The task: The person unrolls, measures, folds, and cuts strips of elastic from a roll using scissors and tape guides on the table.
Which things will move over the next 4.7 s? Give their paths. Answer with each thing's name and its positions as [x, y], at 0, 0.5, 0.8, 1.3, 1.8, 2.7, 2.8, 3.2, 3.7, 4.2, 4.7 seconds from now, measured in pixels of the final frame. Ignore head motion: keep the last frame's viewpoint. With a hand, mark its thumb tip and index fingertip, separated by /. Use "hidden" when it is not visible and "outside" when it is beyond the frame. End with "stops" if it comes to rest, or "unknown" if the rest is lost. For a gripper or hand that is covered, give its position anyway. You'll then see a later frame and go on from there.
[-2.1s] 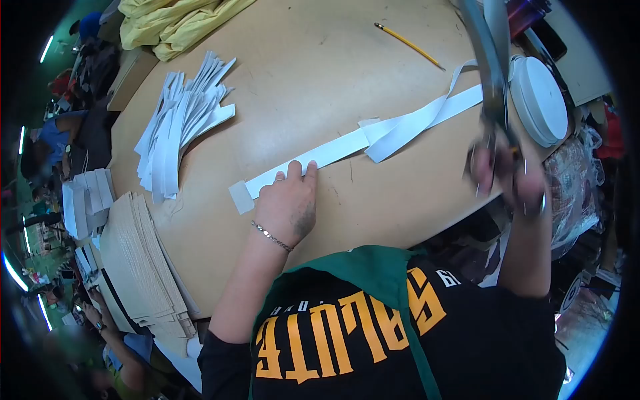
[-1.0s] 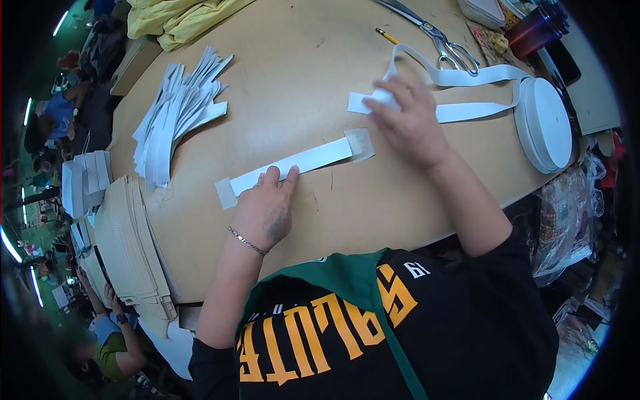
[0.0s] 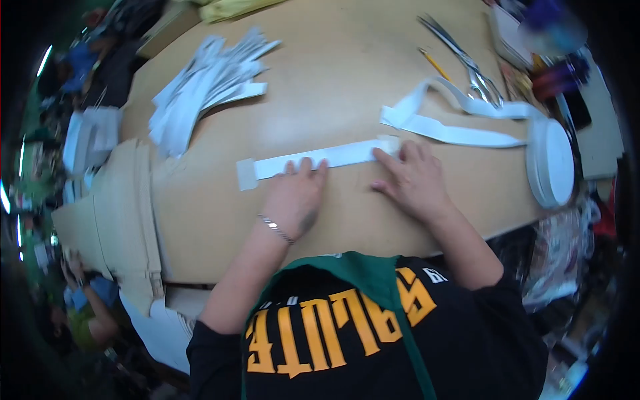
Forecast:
cut white elastic strip: [318, 158] [313, 158] [304, 160] [306, 161] [294, 185] hidden hidden hidden hidden hidden hidden
doubled white elastic band trailing from roll: [445, 130] [445, 130] [445, 130] [445, 130] [445, 130] [428, 129] [429, 128] [426, 143] [458, 133] [464, 131] [464, 133]
left hand: [307, 193]/[320, 163] [316, 196]/[316, 163] [316, 196]/[317, 164] [314, 195]/[317, 163] [258, 197]/[266, 191] [381, 123]/[381, 100] [387, 124]/[386, 103] [393, 130]/[392, 130] [377, 142]/[389, 143] [388, 152]/[397, 139] [394, 167]/[401, 145]
right hand: [380, 187]/[382, 153] [380, 182]/[375, 152] [359, 163]/[348, 143] [350, 165]/[351, 148] [330, 195]/[319, 169] [426, 102]/[424, 97] [436, 99]/[438, 94] [437, 135]/[445, 135] [404, 157]/[407, 130] [406, 144]/[413, 140] [404, 149]/[410, 143]

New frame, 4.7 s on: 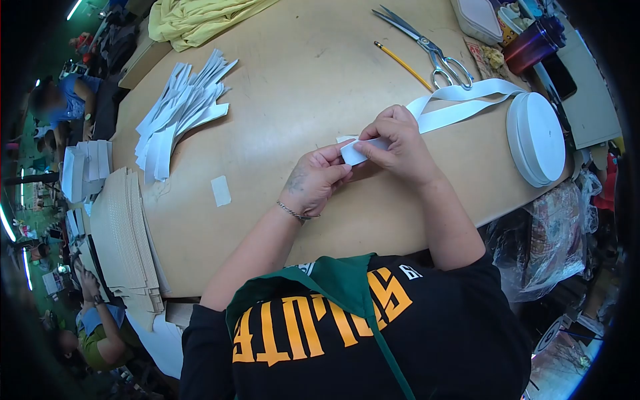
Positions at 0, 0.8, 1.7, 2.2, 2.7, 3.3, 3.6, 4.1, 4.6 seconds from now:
doubled white elastic band trailing from roll: [425, 120] [444, 130] [333, 214] [363, 169] [343, 180] [345, 197] [345, 199] [346, 200] [347, 194]
left hand: [351, 167]/[359, 143] [340, 159]/[351, 151] [245, 254]/[249, 243] [240, 199]/[251, 193] [252, 200]/[259, 194] [249, 206]/[242, 186] [250, 205]/[242, 183] [251, 203]/[251, 184] [243, 193]/[250, 184]
right hand: [360, 148]/[366, 141] [508, 138]/[527, 116] [324, 257]/[287, 182] [447, 164]/[451, 143] [409, 187]/[420, 158] [261, 198]/[269, 193] [262, 194]/[272, 189] [264, 196]/[271, 190] [262, 195]/[267, 186]

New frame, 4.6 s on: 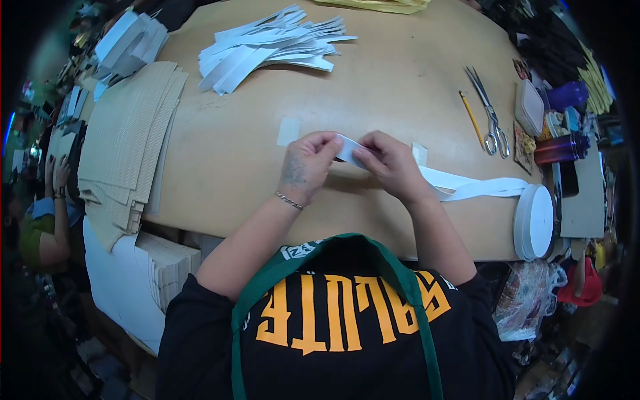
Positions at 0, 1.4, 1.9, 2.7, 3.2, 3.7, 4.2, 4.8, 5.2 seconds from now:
doubled white elastic band trailing from roll: [440, 181] [401, 156] [415, 156] [416, 167] [419, 167] [415, 161] [453, 171] [421, 165] [404, 161]
left hand: [339, 141]/[343, 139] [321, 132]/[325, 134] [316, 130]/[319, 130] [306, 138]/[309, 137] [296, 140]/[293, 132] [284, 148]/[282, 137] [326, 128]/[325, 133] [263, 136]/[265, 138] [268, 146]/[270, 147]
right hand: [356, 152]/[358, 148] [420, 158]/[414, 152] [416, 163]/[434, 129] [490, 182]/[509, 166] [330, 139]/[333, 136] [323, 137]/[327, 136] [400, 134]/[412, 110] [517, 242]/[536, 224] [515, 243]/[535, 224]

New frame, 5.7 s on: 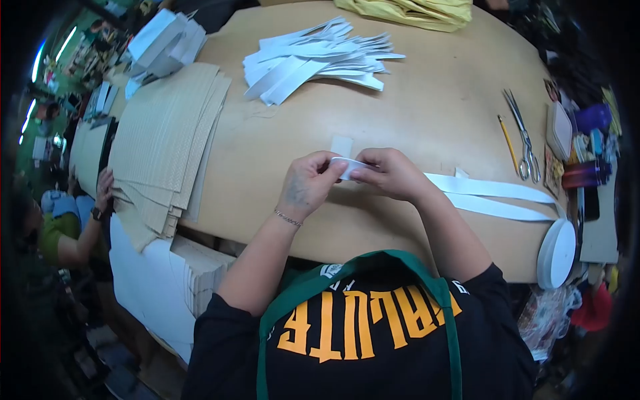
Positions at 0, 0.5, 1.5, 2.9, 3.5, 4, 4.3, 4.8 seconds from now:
doubled white elastic band trailing from roll: [450, 190] [452, 184] [455, 188] [453, 185] [449, 183] [443, 181] [437, 180] [436, 178]
left hand: [342, 164]/[344, 165] [357, 148]/[358, 152] [356, 148]/[358, 150] [346, 167]/[341, 160] stops
right hand: [351, 174]/[359, 173] [363, 164]/[368, 166] [370, 148]/[372, 143] [372, 152]/[374, 151] [369, 154]/[367, 147] [367, 164]/[361, 154] stops

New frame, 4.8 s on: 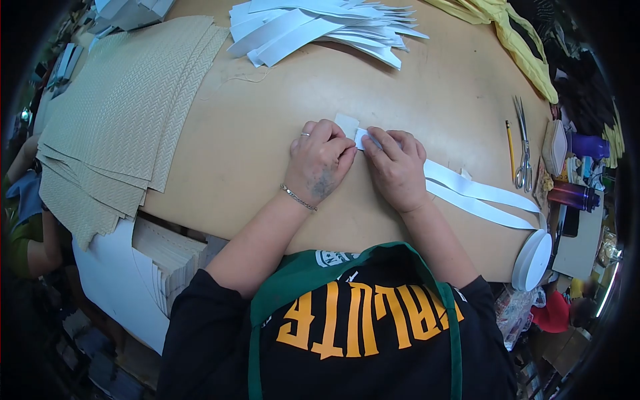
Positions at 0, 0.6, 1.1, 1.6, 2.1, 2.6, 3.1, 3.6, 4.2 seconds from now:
doubled white elastic band trailing from roll: [452, 185] [451, 184] [451, 183] [450, 183] [451, 184] [449, 184] [453, 185] [434, 176] [453, 193]
left hand: [349, 150]/[348, 146] [351, 154]/[354, 131] [347, 152]/[348, 130] [343, 148]/[347, 135] [346, 149]/[345, 144] [348, 150]/[347, 147] [350, 149]/[356, 141] stops
right hand: [375, 158]/[369, 139] [374, 157]/[367, 140] [371, 154]/[368, 141] [372, 154]/[369, 142] [371, 155]/[367, 141] [368, 153]/[368, 141] [370, 153]/[368, 141] [440, 181]/[455, 146] [468, 203]/[476, 190]

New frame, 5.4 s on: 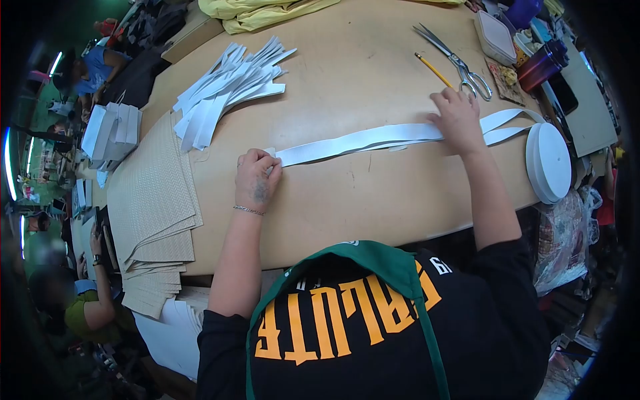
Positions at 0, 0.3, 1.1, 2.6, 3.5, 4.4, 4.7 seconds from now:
doubled white elastic band trailing from roll: [390, 135] [391, 137] [402, 136] [379, 140] [377, 140] [372, 139] [363, 141]
left hand: [277, 166]/[276, 163] [277, 164]/[276, 162] [277, 166]/[275, 163] [277, 166]/[276, 163] [277, 166]/[276, 158] [359, 181]/[340, 151] [350, 181]/[337, 153]
right hand: [426, 117]/[428, 109] [317, 161]/[314, 152] [359, 150]/[355, 144] [386, 165]/[387, 141] [385, 169]/[383, 145] stops

